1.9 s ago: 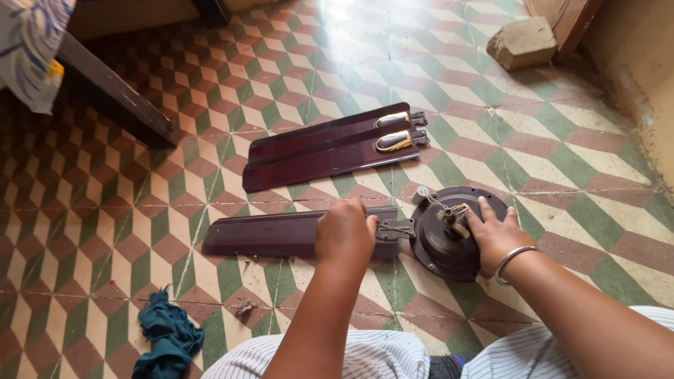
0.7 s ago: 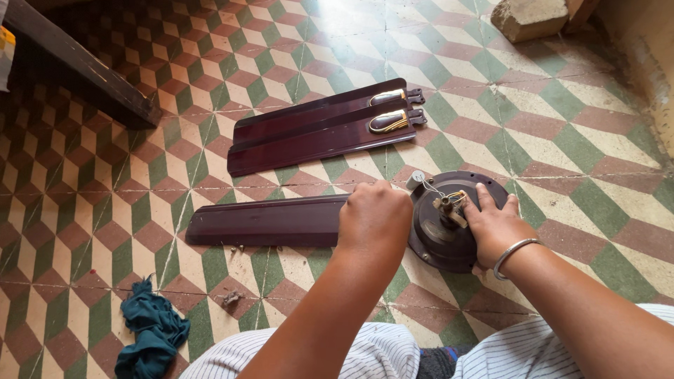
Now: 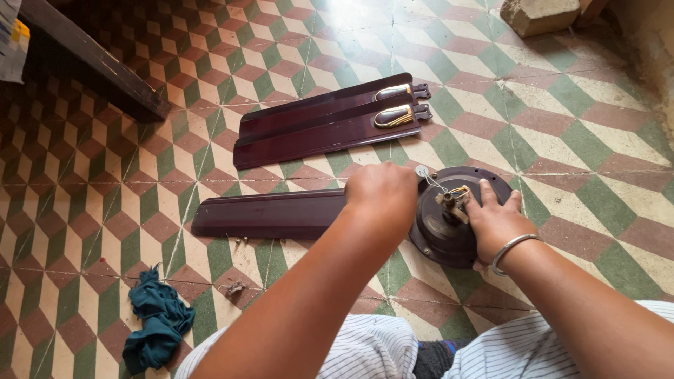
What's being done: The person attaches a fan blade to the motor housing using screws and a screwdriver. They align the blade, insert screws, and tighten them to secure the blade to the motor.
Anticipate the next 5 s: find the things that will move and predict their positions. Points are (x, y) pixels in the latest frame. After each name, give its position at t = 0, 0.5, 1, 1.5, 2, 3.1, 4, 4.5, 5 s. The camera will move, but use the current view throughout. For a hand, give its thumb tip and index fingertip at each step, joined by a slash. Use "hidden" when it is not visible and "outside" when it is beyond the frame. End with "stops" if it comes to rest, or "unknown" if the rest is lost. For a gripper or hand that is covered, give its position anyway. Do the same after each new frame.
green-handled screwdriver: hidden (409, 208) (340, 201) (361, 236) (363, 239) (361, 244) (366, 238) (364, 239) (366, 225)
maroon fan blade with dark bracket: (293, 216) (293, 216) (293, 216) (293, 216) (296, 213) (301, 213) (310, 211) stops
left hand: (394, 212)/(397, 201) (390, 199)/(390, 199) (358, 198)/(344, 209) (387, 230)/(384, 242) (380, 215)/(382, 230) (389, 223)/(384, 236) (399, 209)/(396, 220) (397, 211)/(394, 225) (397, 210)/(391, 231)

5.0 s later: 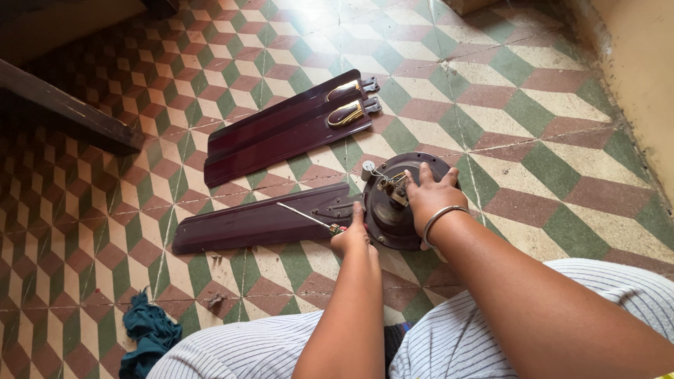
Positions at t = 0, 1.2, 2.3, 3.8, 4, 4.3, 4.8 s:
green-handled screwdriver: (329, 226) (315, 199) (321, 196) (336, 200) (339, 207) (316, 205) (274, 201)
maroon fan blade with dark bracket: (268, 220) (257, 229) stops
left hand: (356, 207)/(355, 228) (315, 209)/(312, 195) (319, 206)/(317, 194) (321, 199)/(333, 197) (317, 204)/(324, 203) (334, 235)/(332, 224) (279, 204)/(270, 200)

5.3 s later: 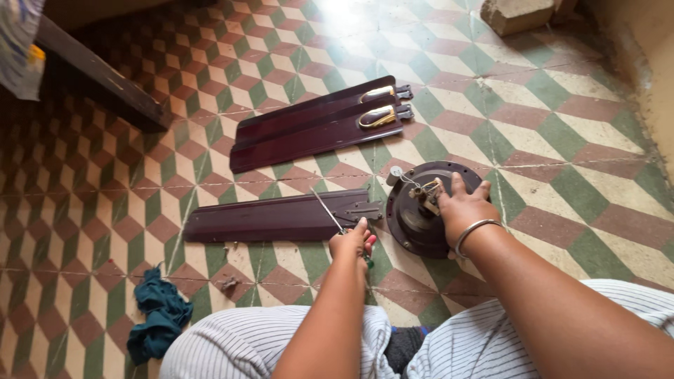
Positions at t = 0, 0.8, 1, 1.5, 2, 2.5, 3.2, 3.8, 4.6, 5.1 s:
green-handled screwdriver: (340, 228) (348, 237) (353, 238) (349, 237) (348, 226) (355, 219) (350, 224) (362, 198) (347, 205) (343, 207)
maroon fan blade with dark bracket: (280, 219) (285, 212) (292, 210) (292, 210) (293, 209) (301, 206) (293, 209) stops
left hand: (365, 218)/(361, 226) (369, 213)/(365, 229) (373, 214)/(368, 229) (370, 212)/(366, 228) (375, 210)/(366, 223) (382, 205)/(370, 219) (376, 209)/(366, 222) (388, 208)/(371, 213) (354, 209)/(339, 206) (338, 221)/(340, 203)

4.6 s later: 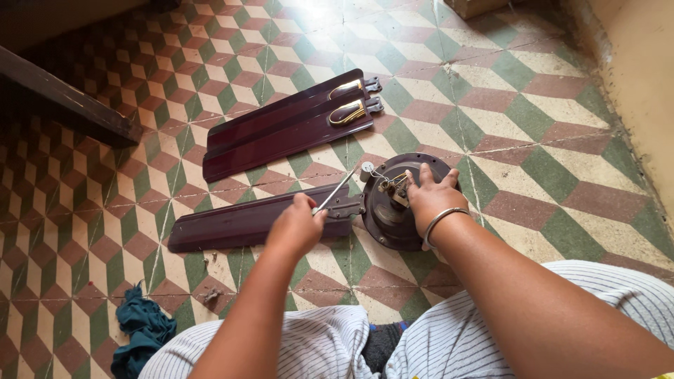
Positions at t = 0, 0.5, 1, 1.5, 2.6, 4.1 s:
left hand: (325, 212)/(311, 209) (305, 227)/(307, 208) (307, 228)/(309, 208) (308, 227)/(311, 208) (308, 234)/(308, 217) (321, 213)/(308, 202)

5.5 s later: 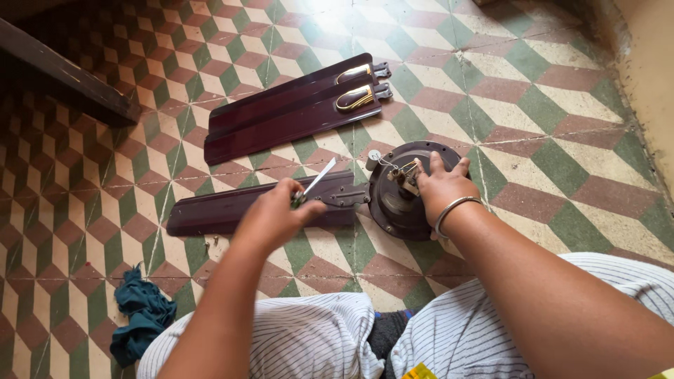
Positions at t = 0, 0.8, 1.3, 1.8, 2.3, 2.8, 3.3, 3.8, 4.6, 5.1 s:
green-handled screwdriver: (303, 193) (370, 189) (373, 186) (373, 186) (372, 186) (374, 181) (372, 181) (365, 179) (368, 176) (371, 173)
left hand: (323, 213)/(303, 200) (366, 203)/(359, 190) (370, 200)/(362, 188) (367, 200)/(361, 190) (368, 200)/(362, 190) (369, 196)/(365, 180) (363, 194)/(364, 180) (360, 192)/(354, 178) (362, 187)/(358, 174) (365, 186)/(362, 173)
right hand: (440, 237)/(414, 163) (441, 235)/(414, 160) (443, 236)/(415, 157) (448, 234)/(417, 159) (446, 236)/(418, 158) (437, 235)/(423, 153) (436, 234)/(423, 153) (438, 229)/(427, 152) (416, 199)/(429, 144) (418, 198)/(430, 149)

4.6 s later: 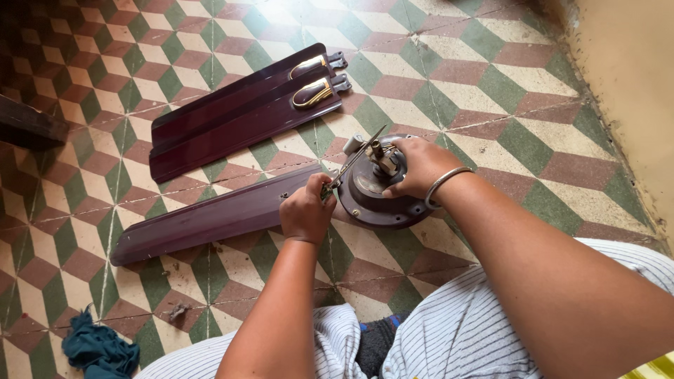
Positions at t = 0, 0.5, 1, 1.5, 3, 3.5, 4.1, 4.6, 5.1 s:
green-handled screwdriver: (336, 181) (339, 178) (341, 186) (338, 184) (335, 182) (336, 183) (282, 218) (278, 233) (270, 265)
maroon fan blade with dark bracket: (222, 213) (223, 214) (226, 215) (228, 216) (225, 222) (223, 224) (228, 229) stops
left hand: (331, 194)/(326, 181) (334, 193)/(329, 179) (331, 203)/(331, 188) (338, 197)/(328, 190) (344, 196)/(331, 188) (345, 195)/(332, 187) (292, 224)/(278, 219) (280, 237)/(268, 244) (278, 268)/(288, 282)
right hand: (388, 201)/(395, 143) (390, 200)/(396, 148) (388, 205)/(389, 147) (390, 210)/(385, 150) (391, 213)/(385, 155) (392, 214)/(386, 156) (390, 218)/(387, 159) (392, 219)/(388, 160) (395, 217)/(391, 159)

